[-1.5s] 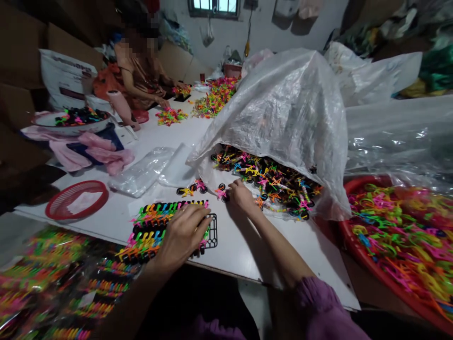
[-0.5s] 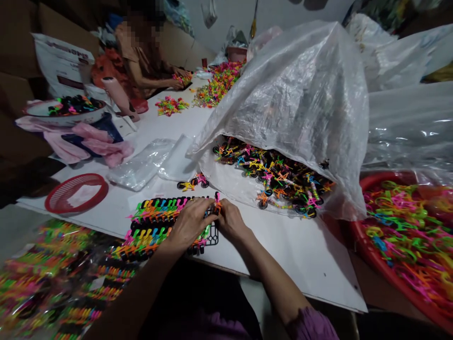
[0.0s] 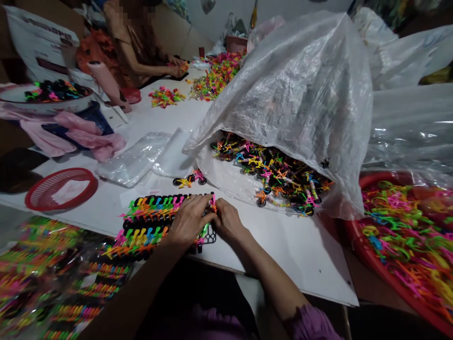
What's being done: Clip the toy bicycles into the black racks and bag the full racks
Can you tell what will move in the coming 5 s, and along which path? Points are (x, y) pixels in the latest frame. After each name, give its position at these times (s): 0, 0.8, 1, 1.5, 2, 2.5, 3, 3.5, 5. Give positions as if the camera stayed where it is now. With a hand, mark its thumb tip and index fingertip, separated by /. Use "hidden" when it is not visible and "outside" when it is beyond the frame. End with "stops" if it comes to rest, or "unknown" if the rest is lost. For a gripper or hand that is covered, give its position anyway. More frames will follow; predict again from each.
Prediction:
pink and orange toy bicycle: (213, 204) (211, 207) (212, 205) (210, 208) (226, 204) (222, 218) (218, 230) (225, 216) hidden
orange and blue toy bicycle: (263, 197) (263, 197) (263, 197) (263, 197) (263, 197) (263, 197) (263, 197) (263, 197) (221, 212)
left hand: (214, 211)/(213, 197) (215, 211)/(215, 207) (218, 208)/(212, 210) (211, 213)/(214, 202) (208, 213)/(214, 202) (228, 229)/(230, 207) (235, 244)/(220, 236) (201, 218)/(207, 213) (209, 201)/(209, 203)
right hand: (213, 213)/(211, 209) (213, 217)/(210, 213) (212, 216)/(210, 214) (212, 217)/(208, 216) (223, 212)/(219, 213) (219, 232)/(217, 233) (217, 257)/(231, 255) (217, 221)/(216, 217) (226, 225)/(229, 224)

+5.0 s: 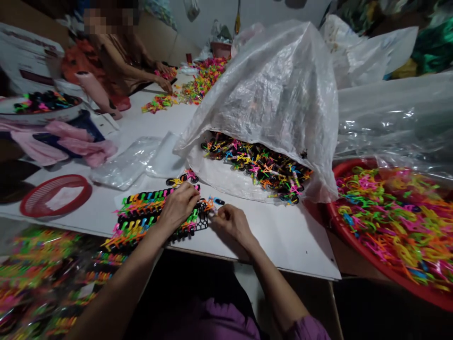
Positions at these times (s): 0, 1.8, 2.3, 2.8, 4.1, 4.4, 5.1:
orange and blue toy bicycle: (212, 205) (205, 217) (212, 220) (206, 218) (198, 214) (196, 216) hidden
left hand: (200, 194)/(200, 197) (209, 218)/(207, 211) (214, 224)/(215, 224) (205, 215)/(204, 210) (199, 227)/(205, 220) (192, 231)/(201, 224) (167, 212)/(170, 205)
right hand: (216, 216)/(220, 215) (211, 215)/(213, 213) (222, 221)/(221, 223) (213, 237)/(214, 238) (200, 226)/(198, 223) (228, 200)/(225, 200) (242, 214)/(242, 212)

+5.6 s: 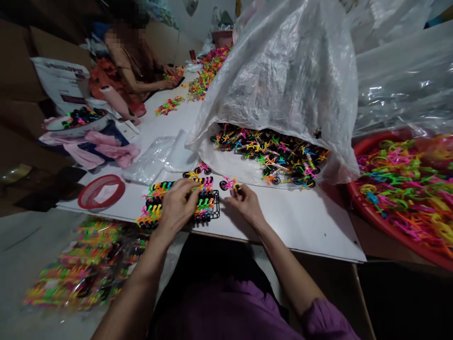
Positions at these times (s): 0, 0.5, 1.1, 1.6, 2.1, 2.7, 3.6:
black rack with rows of toy bicycles: (181, 202) (181, 202) (181, 202) (181, 202) (181, 202) (181, 202) (191, 218)
pink and yellow toy bicycle: (231, 185) (223, 184) (215, 183) (215, 181) hidden hidden hidden
orange and green toy bicycle: hidden hidden hidden (271, 167) (231, 199) (215, 204) hidden
left hand: (200, 189)/(203, 187) (211, 188)/(216, 187) (217, 187)/(217, 188) (215, 186)/(217, 187) (209, 196)/(214, 192) (213, 210)/(218, 211) (202, 223)/(208, 211)

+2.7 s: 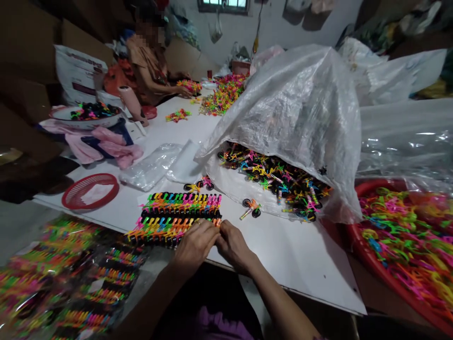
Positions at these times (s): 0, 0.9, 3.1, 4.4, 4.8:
black rack with rows of toy bicycles: (179, 219) (197, 241) (218, 222) stops
clear plastic packing bag: hidden hidden (189, 170) hidden (162, 220)
left hand: (218, 233)/(222, 234) (208, 249)/(217, 237) (140, 150)/(145, 139) unknown
right hand: (215, 235)/(215, 237) (260, 202)/(257, 195) (231, 174)/(223, 174) (158, 205)/(162, 207) (200, 197)/(198, 198)

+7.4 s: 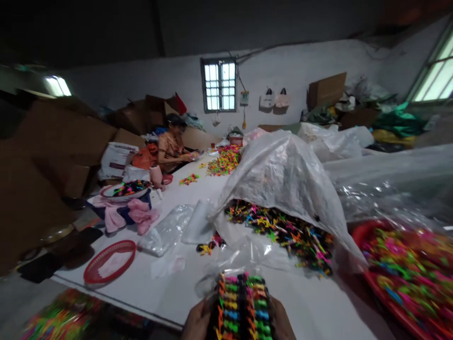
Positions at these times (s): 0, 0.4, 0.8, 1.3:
black rack with rows of toy bicycles: (242, 310) outside outside outside
clear plastic packing bag: (239, 266) (239, 275) (237, 283) outside
left hand: (222, 307)/(225, 308) (217, 302)/(216, 304) (214, 301)/(216, 303) outside
right hand: (257, 308)/(256, 314) (270, 300)/(268, 299) (272, 304)/(275, 315) outside

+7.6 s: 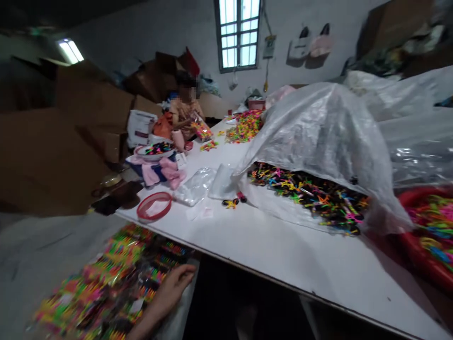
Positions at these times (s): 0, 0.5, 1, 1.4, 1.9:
bunch of colourful toy bicycles: hidden (276, 176) (272, 176) (272, 182) (284, 195)
left hand: (198, 275)/(199, 272) (267, 172)/(267, 171) (263, 158)/(259, 157) (274, 168)/(269, 163) unknown

